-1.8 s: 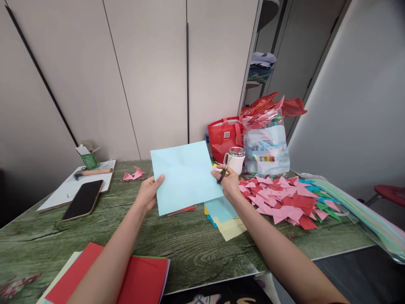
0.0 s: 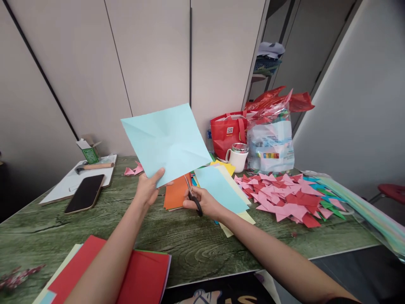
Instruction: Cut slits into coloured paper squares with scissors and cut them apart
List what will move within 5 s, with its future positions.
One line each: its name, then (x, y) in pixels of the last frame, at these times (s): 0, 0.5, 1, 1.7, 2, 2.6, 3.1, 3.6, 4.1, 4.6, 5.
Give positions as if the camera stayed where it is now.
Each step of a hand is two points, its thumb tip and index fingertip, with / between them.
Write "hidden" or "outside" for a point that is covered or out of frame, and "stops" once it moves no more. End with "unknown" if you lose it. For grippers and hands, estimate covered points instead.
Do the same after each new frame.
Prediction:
creased light blue paper square: (166, 144) (178, 146) (177, 147) (178, 147) (178, 147) (178, 148) stops
left hand: (167, 170)/(164, 166) (172, 173)/(171, 169) stops

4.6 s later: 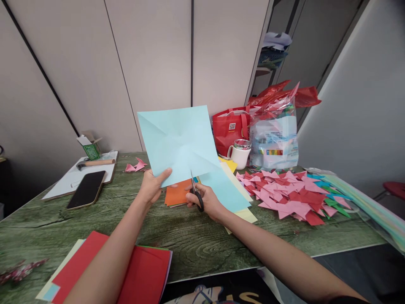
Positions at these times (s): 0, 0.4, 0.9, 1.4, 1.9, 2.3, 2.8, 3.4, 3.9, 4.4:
creased light blue paper square: (179, 144) (181, 145) (180, 145) (180, 145) (180, 145) (187, 149) stops
left hand: (173, 171)/(172, 165) (174, 171)/(173, 167) (174, 171)/(173, 168) (174, 172)/(173, 167) (174, 171)/(173, 167) (177, 174)/(177, 173) stops

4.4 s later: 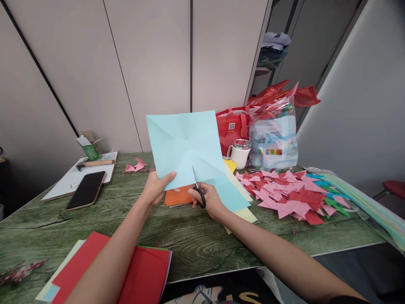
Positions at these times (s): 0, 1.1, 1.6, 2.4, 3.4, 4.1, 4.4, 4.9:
creased light blue paper square: (185, 149) (190, 152) (190, 151) (184, 155) (180, 157) (184, 160) (189, 162) (189, 162)
left hand: (177, 174)/(177, 173) (180, 177)/(180, 177) (180, 176)/(181, 177) (171, 170)/(173, 167) (167, 168)/(167, 166) (171, 171)/(171, 169) (176, 173)/(177, 172) (177, 174)/(177, 172)
right hand: (189, 191)/(190, 191) (190, 190)/(189, 191) (190, 190)/(191, 194) (188, 195)/(193, 198) (191, 195)/(187, 191) (190, 200)/(187, 189) stops

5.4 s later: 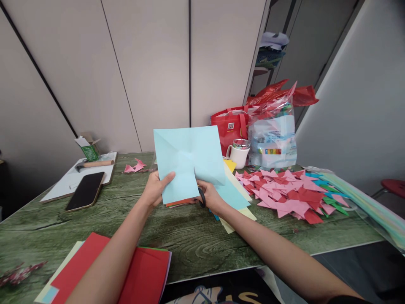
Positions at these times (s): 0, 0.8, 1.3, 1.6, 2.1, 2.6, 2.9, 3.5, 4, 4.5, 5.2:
creased light blue paper square: (189, 162) (189, 163) (189, 163) (189, 163) (192, 165) (192, 165) (192, 165) (192, 165) (188, 166) (191, 171) (191, 171)
right hand: (189, 197)/(193, 191) (189, 197)/(192, 192) (189, 196)/(190, 191) (189, 196)/(190, 192) (191, 193)/(188, 184) (192, 193)/(189, 186) (192, 193)/(189, 186) (192, 193)/(190, 188) (193, 195)/(193, 193) (190, 194)/(189, 189) (191, 194)/(189, 190)

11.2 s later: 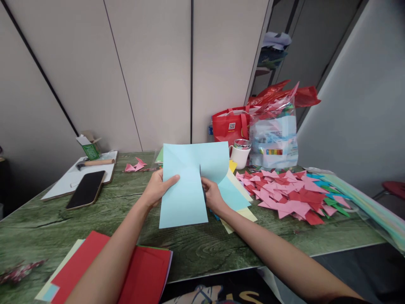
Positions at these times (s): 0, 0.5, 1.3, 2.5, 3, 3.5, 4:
right hand: (193, 191)/(190, 181) (193, 191)/(190, 182) (193, 192)/(192, 189) (191, 191)/(189, 184) (191, 192)/(188, 183) (192, 192)/(188, 184) (192, 192)/(189, 187)

